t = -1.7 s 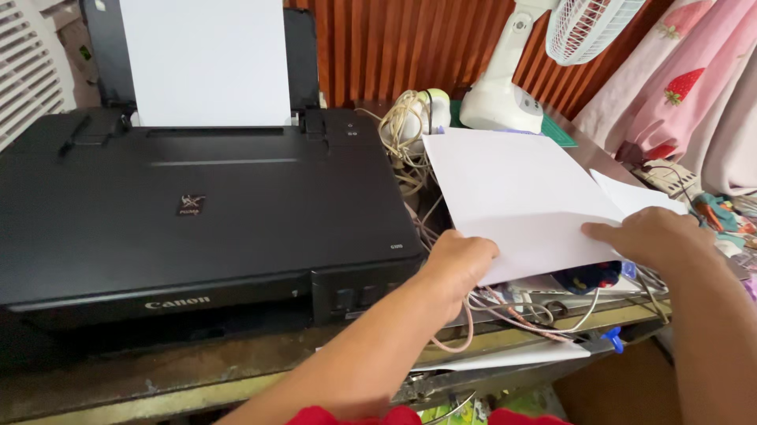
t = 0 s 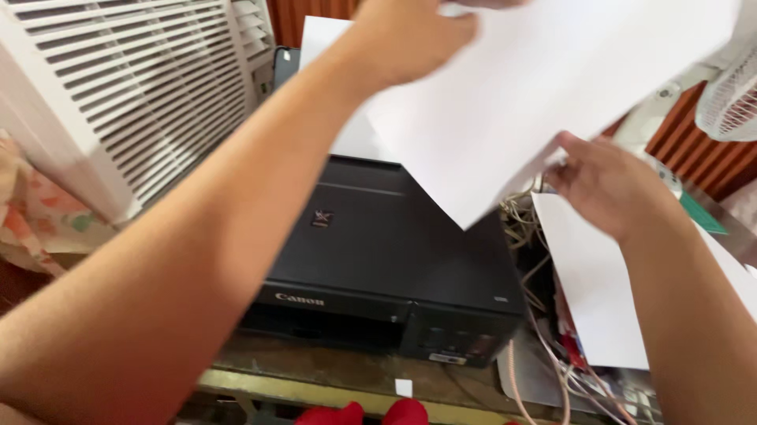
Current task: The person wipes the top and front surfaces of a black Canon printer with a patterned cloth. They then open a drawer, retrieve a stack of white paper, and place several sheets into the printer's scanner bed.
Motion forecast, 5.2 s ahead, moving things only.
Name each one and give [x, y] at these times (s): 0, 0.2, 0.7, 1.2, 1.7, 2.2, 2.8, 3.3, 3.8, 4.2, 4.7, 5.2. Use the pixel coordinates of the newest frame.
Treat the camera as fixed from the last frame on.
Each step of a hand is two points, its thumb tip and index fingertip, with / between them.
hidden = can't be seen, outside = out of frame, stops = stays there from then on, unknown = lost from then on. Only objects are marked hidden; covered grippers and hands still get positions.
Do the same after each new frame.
white paper sheet: [532, 83] [446, 50] [321, 64] [313, 91] [328, 92] [328, 92] [328, 92] [328, 92] [328, 92] [328, 92] hidden hidden
white paper sheet: [603, 283] [603, 283] [603, 283] [603, 283] [603, 283] [603, 283] [632, 228] [632, 225] [608, 187] [449, 110] [318, 86] [321, 98]
left hand: [446, 14]/outside [339, 24]/[354, 16] [225, 106]/[257, 86] [228, 139]/[247, 129] [246, 146]/[258, 140] [408, 144]/[422, 133] [585, 263]/[595, 265] [612, 231]/[609, 236] [569, 173]/[571, 169] [386, 86]/[394, 81] [267, 118]/[264, 114] [259, 146]/[252, 129]
right hand: [572, 125]/[555, 135] [490, 66]/[487, 67] [375, 81]/[373, 74] [362, 132]/[367, 129] [387, 150]/[397, 138] [561, 241]/[629, 225] [579, 296]/[645, 240] [620, 259]/[662, 283] [644, 217]/[652, 230] [517, 110]/[516, 115] [368, 101]/[373, 105] [372, 135]/[379, 128]

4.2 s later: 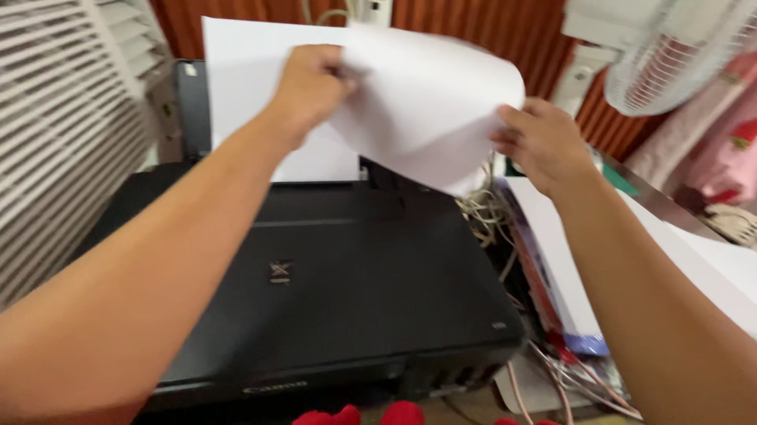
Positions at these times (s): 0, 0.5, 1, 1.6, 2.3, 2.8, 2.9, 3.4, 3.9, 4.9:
white paper sheet: [426, 106] [262, 77] [266, 91] [292, 89] [292, 89] [292, 89] [292, 89] hidden hidden hidden
white paper sheet: [562, 254] [562, 254] [562, 254] [562, 254] [635, 228] [549, 184] [510, 138] [309, 75] [283, 76] [303, 72]
left hand: [354, 80]/[362, 74] [199, 119]/[195, 113] [191, 153]/[179, 132] [242, 133]/[229, 107] [541, 198]/[543, 209] [516, 155]/[516, 166] [479, 144]/[484, 142] [253, 38]/[244, 38] [235, 74]/[234, 61] [314, 112]/[283, 74]
right hand: [503, 107]/[500, 111] [327, 95]/[333, 100] [332, 134]/[340, 126] [446, 180]/[463, 161] [580, 226]/[601, 227] [521, 181]/[524, 187] [490, 178]/[490, 181] [441, 207]/[441, 194] [453, 217]/[451, 203] [539, 246]/[566, 220]

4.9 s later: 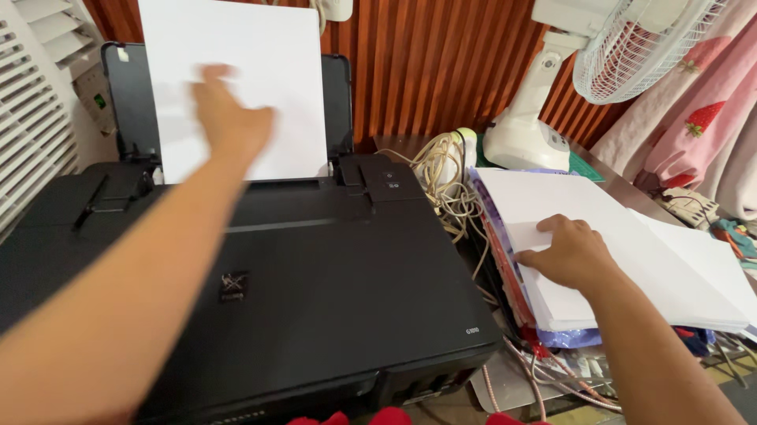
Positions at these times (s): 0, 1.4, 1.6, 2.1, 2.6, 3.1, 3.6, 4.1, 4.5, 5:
white paper sheet: [580, 242] [599, 230] [494, 176] [286, 71] [219, 90] [225, 85] [218, 83] [232, 84] stops
white paper sheet: hidden hidden [587, 245] [587, 245] [587, 245] [587, 245] [587, 245] [569, 227] [573, 215] [591, 221]
left hand: [272, 117]/[232, 73] [507, 174]/[511, 217] [485, 180]/[490, 181] [222, 49]/[219, 42] [151, 90]/[153, 85] [169, 134]/[155, 117] [167, 176]/[140, 155] [231, 127]/[195, 94] [504, 208]/[505, 220] [536, 231]/[538, 235]
right hand: [519, 258]/[545, 229] [536, 222]/[549, 224] [477, 223]/[495, 202] [501, 222]/[506, 210] [517, 229]/[521, 217] [523, 246]/[534, 230] [502, 260]/[546, 217] [523, 250]/[548, 232] [556, 234]/[575, 250] [558, 242]/[569, 253]

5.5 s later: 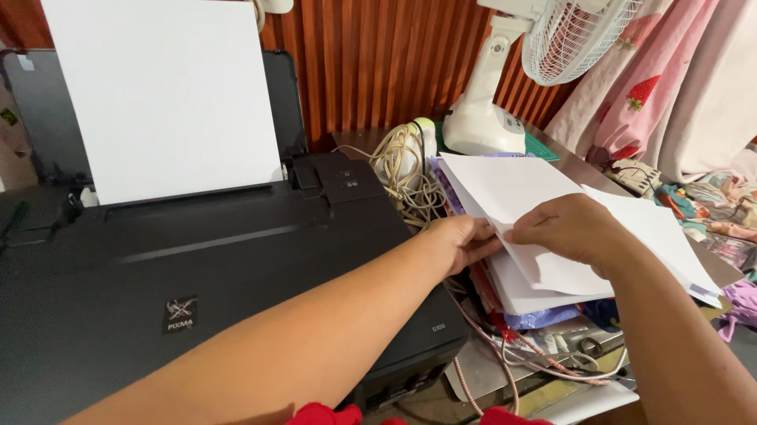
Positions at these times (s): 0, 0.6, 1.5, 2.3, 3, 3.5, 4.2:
white paper sheet: [532, 213] [500, 236] [141, 83] [143, 102] [122, 84] stops
white paper sheet: hidden [543, 199] [521, 202] [519, 207] [532, 210] [554, 204] [555, 199]
left hand: [490, 227]/[493, 222] [479, 210]/[473, 210] [56, 86]/[46, 83] [98, 183]/[57, 163] [195, 137]/[181, 112] [532, 234]/[529, 225] [503, 180]/[503, 199]
right hand: [510, 238]/[521, 238] [513, 233]/[521, 229] [504, 232]/[516, 232] [493, 240]/[509, 244] [530, 236]/[530, 235] [545, 237]/[546, 232] [533, 228]/[533, 223]

